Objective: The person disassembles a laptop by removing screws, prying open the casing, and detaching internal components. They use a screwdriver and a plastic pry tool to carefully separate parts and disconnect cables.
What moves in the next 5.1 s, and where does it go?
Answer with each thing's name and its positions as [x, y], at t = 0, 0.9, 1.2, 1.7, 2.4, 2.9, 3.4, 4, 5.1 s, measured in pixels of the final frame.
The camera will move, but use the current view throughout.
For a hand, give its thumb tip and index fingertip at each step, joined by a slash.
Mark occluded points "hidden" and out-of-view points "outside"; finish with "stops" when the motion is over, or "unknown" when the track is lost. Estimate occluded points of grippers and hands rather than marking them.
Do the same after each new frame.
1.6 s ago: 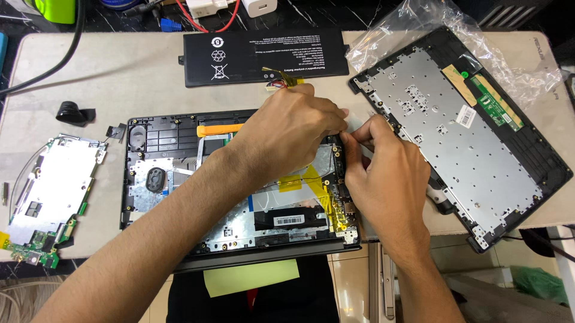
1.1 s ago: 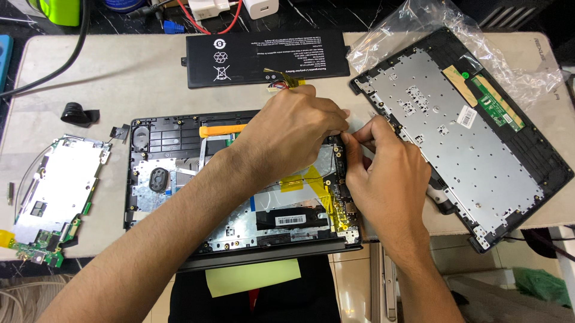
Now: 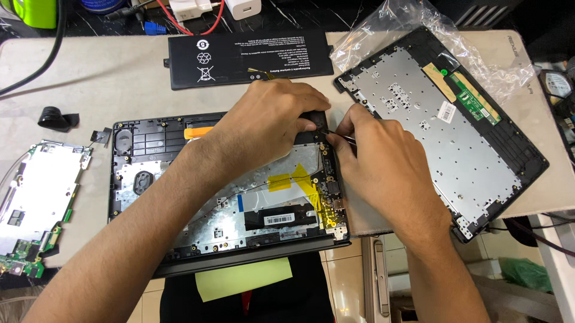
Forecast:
metal tweezers: [347, 137] [354, 137] [353, 139] [356, 140] [357, 140] [358, 141] [360, 139] [355, 139] [347, 145]
left hand: [315, 128]/[326, 110] [315, 129]/[323, 119] [313, 129]/[325, 118] [315, 129]/[323, 124] [315, 125]/[321, 121] [317, 127]/[305, 131] [316, 125]/[305, 133] [316, 127]/[307, 131] [306, 129]/[310, 131]
right hand: [334, 137]/[347, 139] [340, 134]/[347, 141] [339, 135]/[342, 144] [335, 135]/[341, 145] [334, 133]/[342, 146] [347, 147]/[345, 147] [334, 139]/[345, 147] stops

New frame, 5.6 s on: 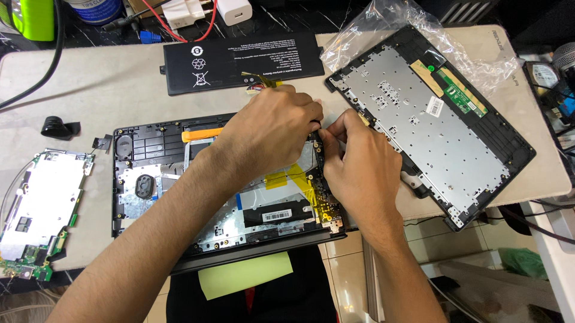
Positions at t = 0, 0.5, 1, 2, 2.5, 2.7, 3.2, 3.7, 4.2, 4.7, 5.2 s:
left hand: [297, 127]/[304, 127] [299, 127]/[305, 127] [296, 128]/[304, 127] [301, 128]/[303, 127] [301, 128]/[303, 128] [300, 126]/[303, 127] [301, 126]/[303, 128] stops

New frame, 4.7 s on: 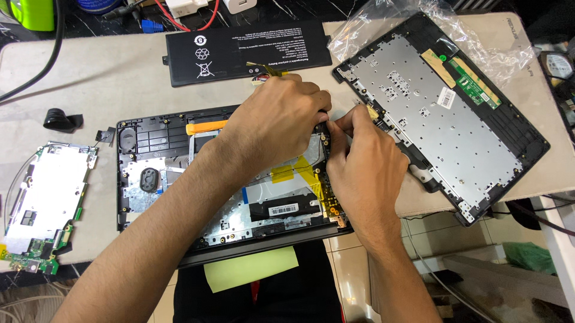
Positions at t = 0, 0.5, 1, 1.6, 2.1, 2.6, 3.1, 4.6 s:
metal tweezers: hidden hidden [352, 121] [347, 118] hidden hidden hidden [374, 167]
left hand: [318, 115]/[313, 117] [314, 115]/[313, 118] [308, 115]/[310, 117] [320, 106]/[324, 96] [173, 122]/[174, 97] [163, 175]/[132, 166] [148, 181]/[133, 172] [311, 125]/[315, 96]
right hand: [334, 124]/[346, 134] [336, 124]/[347, 133] [344, 129]/[362, 125] [343, 121]/[351, 111] [307, 116]/[326, 108] [315, 107]/[325, 103] [314, 110]/[325, 105] [330, 104]/[329, 101]

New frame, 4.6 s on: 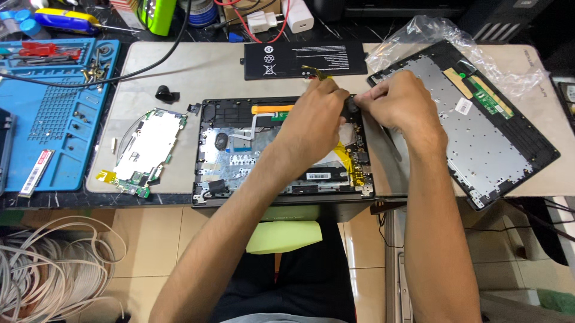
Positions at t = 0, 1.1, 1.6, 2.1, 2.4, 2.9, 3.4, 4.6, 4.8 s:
small black oval speaker: [221, 141] [221, 141] [221, 141] [221, 141] [221, 141] [221, 140] [221, 139] [207, 144] [205, 143]
small black oval speaker: [350, 104] [356, 100] [358, 98] [354, 100] [356, 105] [355, 108] [351, 110] [328, 110] [326, 103]
left hand: [346, 120]/[351, 98] [346, 101]/[351, 103] [358, 91]/[346, 82] [351, 87]/[352, 98] [330, 90]/[330, 94] [226, 135]/[213, 124] [227, 142]/[214, 134] [207, 147]/[209, 141] [203, 147]/[206, 142]
right hand: [363, 104]/[362, 103] [354, 109]/[359, 108] [351, 108]/[360, 108] [349, 107]/[358, 111] [350, 112]/[358, 114] [353, 113]/[357, 110] [348, 117]/[350, 105] [326, 117]/[330, 108] [321, 114]/[323, 99]

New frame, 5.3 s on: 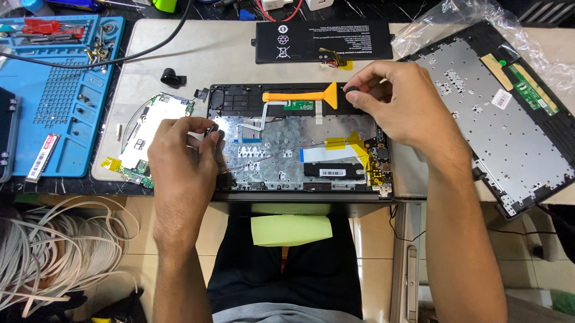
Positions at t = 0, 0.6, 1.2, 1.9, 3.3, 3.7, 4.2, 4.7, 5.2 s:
left hand: [210, 134]/[213, 128] [209, 126]/[209, 117] [212, 126]/[212, 121] [317, 151]/[315, 133] [323, 140]/[334, 129] [312, 138]/[329, 125] [308, 133]/[324, 122] stops
right hand: [348, 97]/[347, 94] [347, 102]/[346, 95] [347, 105]/[347, 95] [337, 136]/[330, 135] [350, 143]/[342, 137] [346, 133]/[344, 136] [331, 137]/[324, 137] [334, 134]/[326, 132] [340, 132]/[331, 133]

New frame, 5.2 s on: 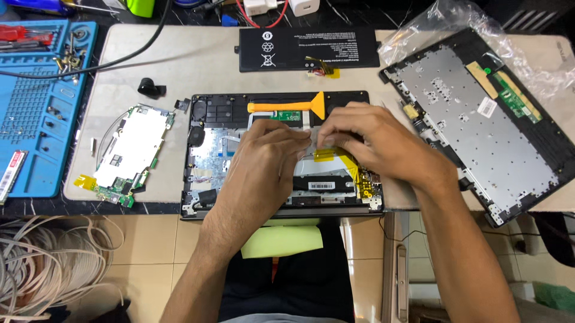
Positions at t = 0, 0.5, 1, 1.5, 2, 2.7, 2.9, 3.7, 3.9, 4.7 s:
left hand: [295, 152]/[311, 136] [298, 151]/[314, 139] [301, 152]/[313, 140] [300, 153]/[316, 141] [301, 153]/[311, 138] [294, 154]/[309, 137] [295, 154]/[310, 137] [295, 153]/[311, 135] [296, 153]/[311, 137] [312, 152]/[314, 139]
right hand: [328, 145]/[319, 146] [318, 150]/[320, 151] [322, 147]/[324, 154] [318, 150]/[318, 152] [345, 149]/[325, 152] [324, 150]/[308, 149] [323, 153]/[312, 151] [317, 152]/[321, 154] [319, 152]/[327, 157] [324, 146]/[323, 151]

